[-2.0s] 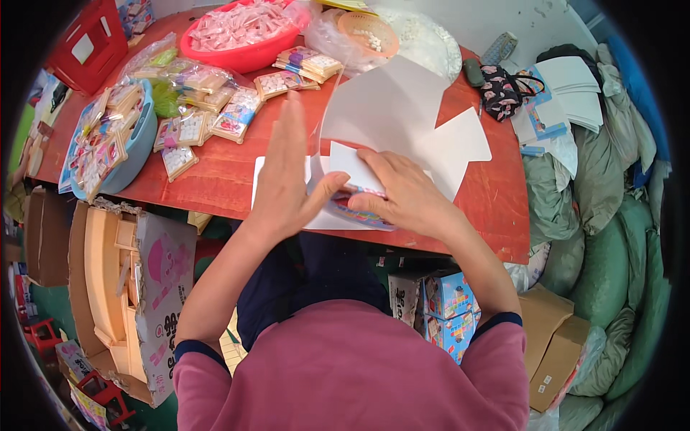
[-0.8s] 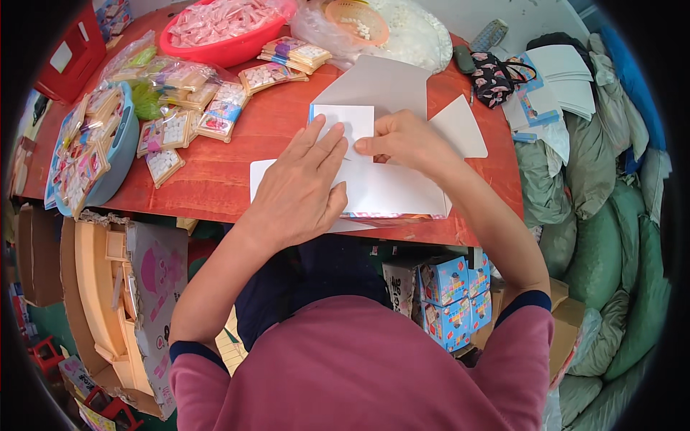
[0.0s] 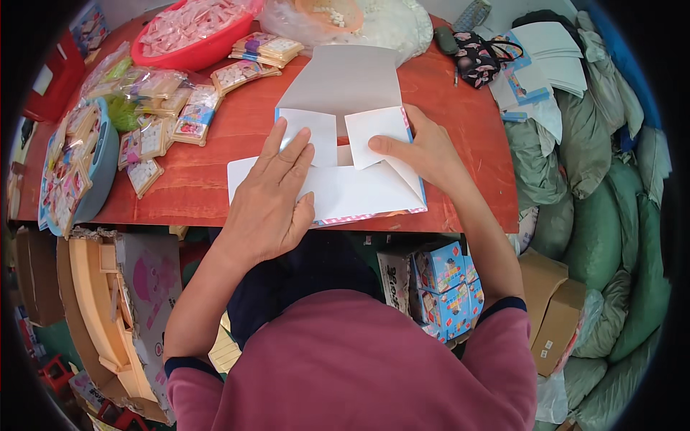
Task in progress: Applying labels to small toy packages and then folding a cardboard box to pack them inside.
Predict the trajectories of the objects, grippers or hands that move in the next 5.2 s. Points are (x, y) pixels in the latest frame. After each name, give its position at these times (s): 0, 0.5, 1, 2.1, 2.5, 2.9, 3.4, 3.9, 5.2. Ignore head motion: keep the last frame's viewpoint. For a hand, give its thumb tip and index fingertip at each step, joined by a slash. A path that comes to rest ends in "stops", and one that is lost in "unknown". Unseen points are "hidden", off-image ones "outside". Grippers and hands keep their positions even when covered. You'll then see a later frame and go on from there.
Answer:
blue and white cardboard display box: (350, 162) (349, 161) (348, 166) (356, 173) (356, 180) (360, 176) (382, 139) (353, 99) (378, 87)
left hand: (304, 197)/(306, 150) (307, 197)/(305, 150) (298, 203)/(299, 159) (292, 191)/(299, 139) (287, 197)/(287, 138) (296, 185)/(281, 142) (371, 216)/(403, 196) (335, 160)/(348, 134) (230, 134)/(229, 125)
right hand: (375, 142)/(392, 114) (400, 107)/(410, 99) (336, 139)/(316, 118) (383, 161)/(381, 127) (392, 157)/(369, 131) (417, 114)/(398, 108) (478, 103)/(436, 95) (398, 112)/(406, 85) (279, 64)/(282, 40)

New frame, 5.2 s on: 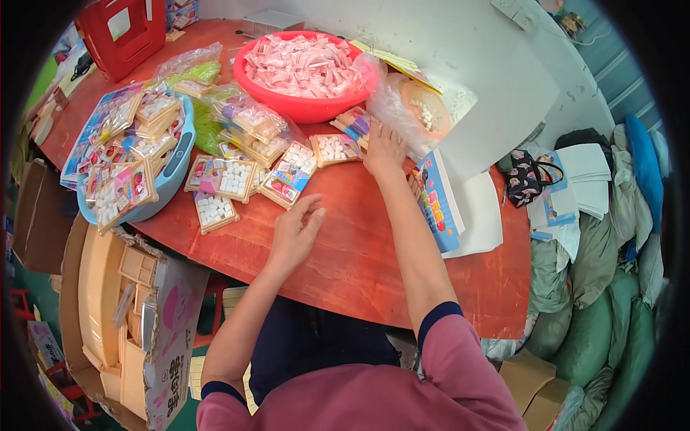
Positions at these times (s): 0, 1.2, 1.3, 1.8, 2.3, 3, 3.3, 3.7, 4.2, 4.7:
stack of toy packs: (358, 125) (335, 214) (326, 221) (321, 229) (311, 243) (286, 252) (264, 274) (289, 270) (329, 251) (344, 262)
toy pack with purple label and strawberry picture: hidden (367, 141) (367, 140) (330, 237) (300, 251) hidden hidden hidden hidden hidden
toy pack with pink label: (335, 149) (335, 149) (335, 149) (335, 149) (344, 161) (291, 252) (258, 282) (288, 279) (312, 264) hidden
toy pack with blue label: (289, 173) (289, 173) (289, 173) (289, 173) (289, 173) (289, 173) (286, 185) (300, 246) (353, 250) (356, 285)
left hand: (320, 210)/(317, 197) (319, 209)/(326, 203) (309, 216)/(321, 210) (275, 202)/(325, 207) (311, 256)/(311, 235) (290, 253)/(292, 237) (255, 282)/(260, 263) (255, 256)/(281, 242) (330, 279)/(313, 231) (348, 312)/(323, 243)
right hand: (366, 146)/(376, 124) (369, 153)/(392, 134) (361, 157)/(384, 131) (354, 245)/(334, 202) (364, 170)/(341, 141) (304, 200)/(314, 190) (297, 195)/(264, 177) (324, 268)/(273, 257) (340, 287)/(338, 228) (343, 310)/(348, 229)

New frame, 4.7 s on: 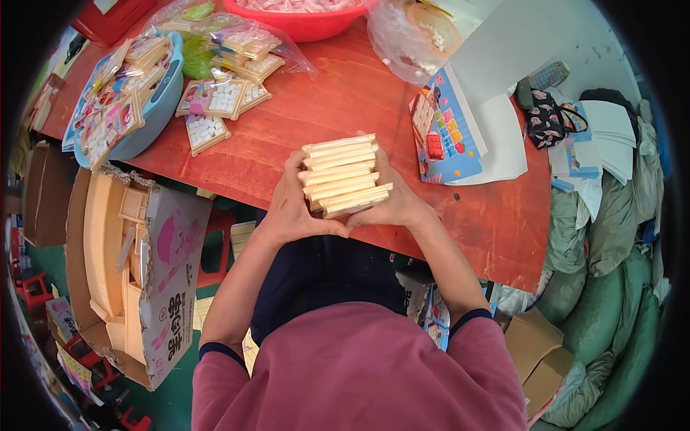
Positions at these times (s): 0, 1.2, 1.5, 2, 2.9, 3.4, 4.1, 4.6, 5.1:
blue and white cardboard display box: (461, 135) (472, 152) (468, 141) (461, 140) stops
stack of toy packs: (344, 176) (488, 112) (460, 125) (453, 120) (469, 118) stops
stack of toy packs with purple label on top: (248, 43) (248, 43) (248, 43) (248, 43) (248, 43) (251, 38) (349, 93) (361, 100) (377, 102)
toy pack with pink label: (211, 98) (211, 98) (211, 98) (211, 98) (211, 98) (211, 98) (211, 98) (211, 98) (287, 137)
left hand: (347, 233)/(318, 152) (449, 156)/(475, 149) (447, 167)/(474, 160) (456, 172)/(479, 168) (266, 84)/(256, 75) (229, 24)/(217, 35) (332, 69)/(315, 63) (303, 73)/(289, 58) (274, 139)/(257, 154)
right hand: (341, 230)/(348, 139) (503, 107)/(496, 94) (452, 118)/(442, 115) (439, 117)/(422, 130) (505, 129)/(496, 139) (272, 38)/(278, 45) (366, 105)/(363, 105) (379, 118)/(374, 112) (401, 126)/(394, 111)

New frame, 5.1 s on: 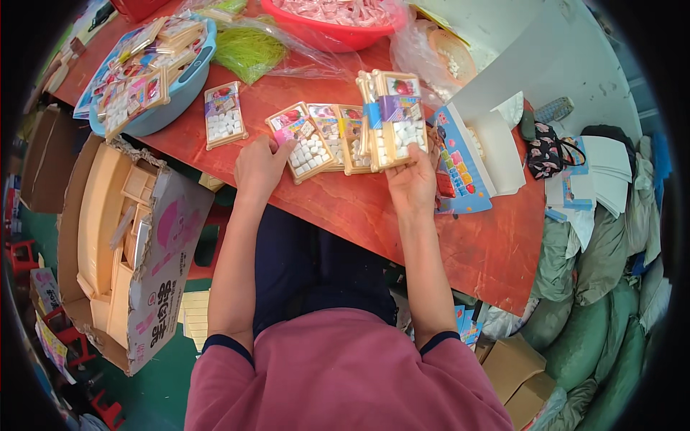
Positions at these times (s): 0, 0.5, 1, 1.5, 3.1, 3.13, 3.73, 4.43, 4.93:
stack of toy packs with purple label on top: (392, 120) (381, 123) (377, 123) (377, 120) (334, 135) (332, 134) (315, 146) (366, 152) (357, 171)
toy pack with pink label: (301, 141) (311, 134) (340, 130) (340, 120) hidden hidden hidden hidden hidden
toy pack with yellow label: (354, 139) (354, 139) (354, 139) (354, 139) (354, 139) (354, 139) (375, 134) (362, 112) (363, 136)
left hand: (290, 141)/(270, 154) (307, 136)/(279, 143) (344, 132)/(315, 133) (348, 120)/(328, 131) (336, 143)/(313, 118) (332, 143)/(311, 119) (305, 162)/(306, 138) (352, 198)/(323, 126) (349, 228)/(319, 128)
right hand: (412, 145)/(407, 130) (398, 144)/(390, 130) (400, 143)/(387, 135) (399, 142)/(388, 135) (347, 162)/(365, 140) (346, 163)/(362, 143) (364, 143)/(385, 129) (353, 212)/(358, 148) (347, 232)/(348, 157)

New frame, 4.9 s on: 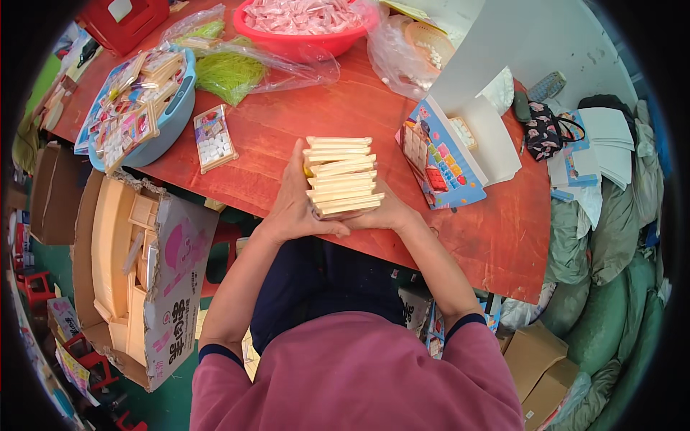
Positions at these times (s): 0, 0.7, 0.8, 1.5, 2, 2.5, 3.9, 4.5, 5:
stack of toy packs with purple label on top: (343, 177) (348, 188) (349, 185) (346, 187) (349, 188) (352, 182) (340, 158) (337, 180) (502, 199)
toy pack with yellow label: (339, 142) (342, 156) (344, 151) (344, 153) (346, 152) (349, 148) (318, 116) stops
left hand: (344, 233)/(302, 140) (343, 222)/(325, 159) (348, 222)/(320, 154) (351, 223)/(308, 146) (349, 222)/(310, 150) (346, 216)/(302, 159) (349, 188)/(315, 135) (340, 219)/(316, 172) (432, 173)/(431, 115)
right hand: (342, 237)/(337, 163) (338, 235)/(336, 161) (346, 239)/(335, 171) (334, 217)/(344, 171) (336, 214)/(344, 168) (337, 215)/(341, 170) (329, 209)/(356, 135) (332, 232)/(347, 162) (485, 238)/(500, 184)

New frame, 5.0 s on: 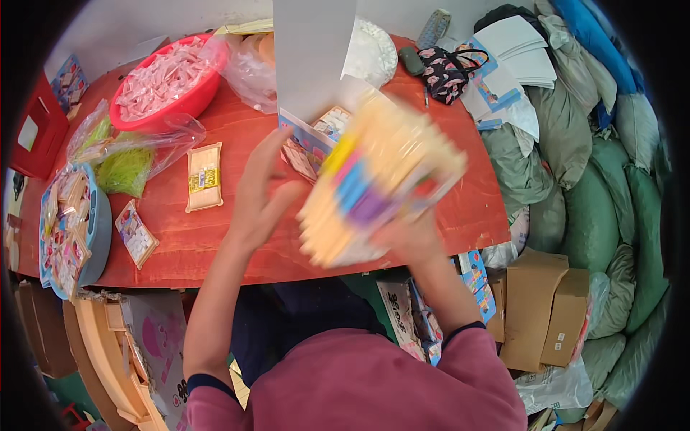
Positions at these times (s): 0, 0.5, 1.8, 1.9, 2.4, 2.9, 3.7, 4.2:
blue and white cardboard display box: (321, 142) (337, 160) (339, 157) (343, 155) (337, 149) (325, 139) (341, 128) (341, 128)
stack of toy packs with purple label on top: (377, 181) (349, 106) (339, 114) (337, 115) (331, 113) (311, 105) (316, 100) (316, 100)
toy pack with yellow label: (204, 177) (204, 177) (204, 177) (204, 177) (204, 177) (204, 177) (209, 166) (267, 254)
left hand: (306, 188)/(286, 130) (332, 174)/(336, 148) (341, 175)/(338, 155) (342, 173)/(342, 156) (335, 171)/(333, 156) (330, 168)/(326, 148) (233, 172)/(188, 164) (274, 257)/(245, 224)
right hand: (377, 231)/(378, 163) (343, 100)/(335, 99) (327, 100)/(333, 141) (323, 100)/(333, 141) (376, 110)/(347, 152) (321, 96)/(292, 124) (207, 176)/(213, 173) (138, 253)/(137, 199)

